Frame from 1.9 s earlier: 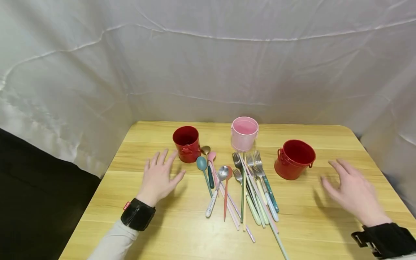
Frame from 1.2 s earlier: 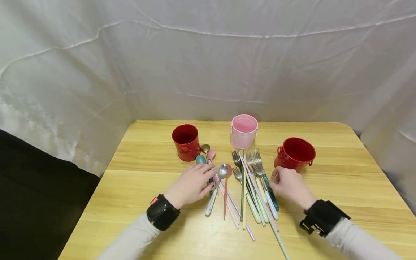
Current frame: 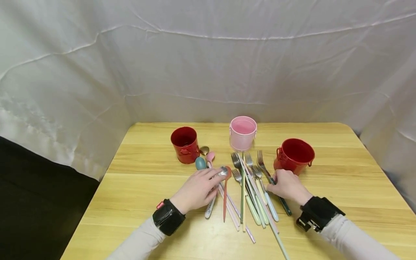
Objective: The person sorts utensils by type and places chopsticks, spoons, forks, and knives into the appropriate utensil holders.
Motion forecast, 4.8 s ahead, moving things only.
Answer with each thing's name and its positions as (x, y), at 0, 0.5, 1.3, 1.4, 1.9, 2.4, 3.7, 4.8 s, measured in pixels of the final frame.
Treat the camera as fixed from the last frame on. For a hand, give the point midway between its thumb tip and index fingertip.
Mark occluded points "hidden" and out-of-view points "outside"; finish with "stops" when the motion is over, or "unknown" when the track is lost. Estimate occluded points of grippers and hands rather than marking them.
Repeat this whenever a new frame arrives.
fork with dark teal handle: (270, 181) (278, 176) (313, 127) (314, 125) (304, 130) (297, 139) (290, 141) (290, 141)
left hand: (224, 182) (226, 183) (228, 182) (228, 182) (228, 183) (227, 183) (221, 182) (217, 196)
right hand: (273, 186) (280, 179) (309, 132) (310, 130) (303, 136) (296, 144) (285, 162) (269, 195)

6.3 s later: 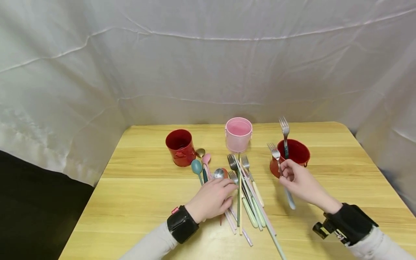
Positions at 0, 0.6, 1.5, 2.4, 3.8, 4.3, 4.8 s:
fork with light blue handle: (283, 178) (306, 141) (297, 138) (290, 146) stops
silver spoon with white patterned handle: (218, 175) (218, 175) (218, 175) (218, 175) (212, 192) (213, 190) (214, 186)
left hand: (237, 191) (253, 183) (252, 183) (227, 181) (214, 194) (214, 195) (213, 190)
right hand: (281, 175) (305, 141) (298, 140) (283, 156) (240, 186) (242, 186) (245, 186)

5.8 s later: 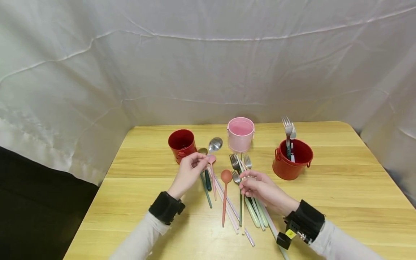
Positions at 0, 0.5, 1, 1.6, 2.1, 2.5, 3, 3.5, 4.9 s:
silver spoon with white patterned handle: (204, 157) (190, 130) (174, 126) (179, 130) (188, 141) stops
left hand: (209, 159) (192, 132) (177, 121) (182, 129) (181, 135) (184, 143) (203, 165) (223, 190) (222, 188)
right hand: (241, 180) (223, 169) (214, 165) (217, 170) (222, 170) (234, 174) (250, 177) (265, 181) (262, 186)

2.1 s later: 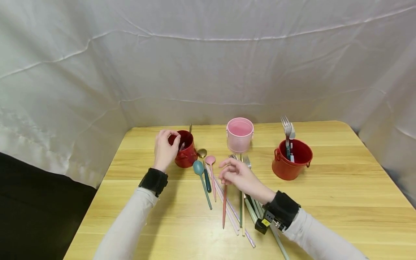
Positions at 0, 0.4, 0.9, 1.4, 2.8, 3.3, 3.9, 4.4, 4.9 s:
orange spoon: (225, 197) (225, 197) (225, 197) (225, 197) (219, 196) (214, 191) (196, 179) (183, 154) (178, 135)
left hand: (180, 136) (183, 144) (202, 166) (223, 191) (222, 189) (217, 182) (200, 169) (186, 150) (180, 128)
right hand: (222, 171) (234, 175) (250, 177) (265, 182) (262, 186) (258, 183) (245, 178) (227, 170) (219, 167)

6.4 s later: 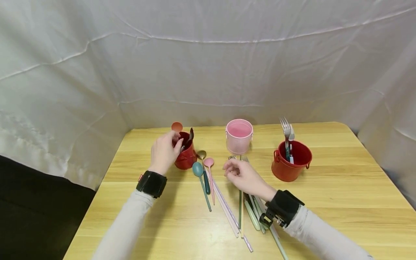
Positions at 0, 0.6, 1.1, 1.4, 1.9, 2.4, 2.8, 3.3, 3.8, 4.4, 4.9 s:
gold spoon with dark green handle: (205, 172) (205, 172) (205, 172) (205, 172) (205, 172) (205, 170) (205, 171) (205, 171) (203, 170) (185, 156) (172, 126)
left hand: (182, 139) (194, 153) (202, 173) (202, 179) (207, 179) (207, 172) (207, 172) (206, 172) (204, 169) (187, 154) (175, 126)
right hand: (227, 172) (243, 172) (256, 181) (258, 185) (255, 187) (254, 187) (254, 186) (255, 185) (252, 186) (226, 179) (208, 171)

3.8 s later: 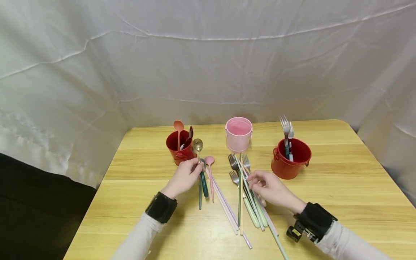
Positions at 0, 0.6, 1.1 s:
gold spoon with dark green handle: (202, 168) (184, 154) (171, 125)
left hand: (203, 167) (186, 153) (174, 125)
right hand: (251, 184) (225, 177) (208, 169)

